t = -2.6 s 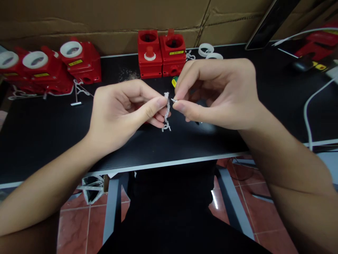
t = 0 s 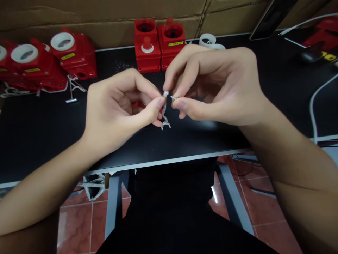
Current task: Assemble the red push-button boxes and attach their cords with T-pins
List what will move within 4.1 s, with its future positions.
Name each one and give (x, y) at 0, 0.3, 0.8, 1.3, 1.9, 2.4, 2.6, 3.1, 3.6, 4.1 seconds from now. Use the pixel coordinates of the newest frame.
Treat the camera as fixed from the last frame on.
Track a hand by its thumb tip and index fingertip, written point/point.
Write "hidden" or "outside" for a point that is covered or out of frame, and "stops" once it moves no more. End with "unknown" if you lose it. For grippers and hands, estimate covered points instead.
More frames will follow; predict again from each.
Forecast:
white knotted cord: (164, 111) (167, 114) (168, 112) (170, 113) (168, 111) (170, 114) (169, 112) (169, 110) stops
left hand: (185, 103)/(164, 110) (173, 108)/(167, 113) (193, 108)/(167, 107) (193, 108)/(170, 108) (194, 108)/(169, 107) (194, 113)/(169, 111) (199, 109)/(167, 112) (200, 108)/(169, 109) (197, 114)/(170, 108) (205, 109)/(171, 107)
right hand: (166, 110)/(180, 110) (163, 112)/(178, 113) (165, 111)/(178, 112) (168, 114)/(182, 115) (170, 112)/(180, 114) (165, 116)/(180, 115) (166, 113)/(182, 115) (168, 117)/(177, 113) stops

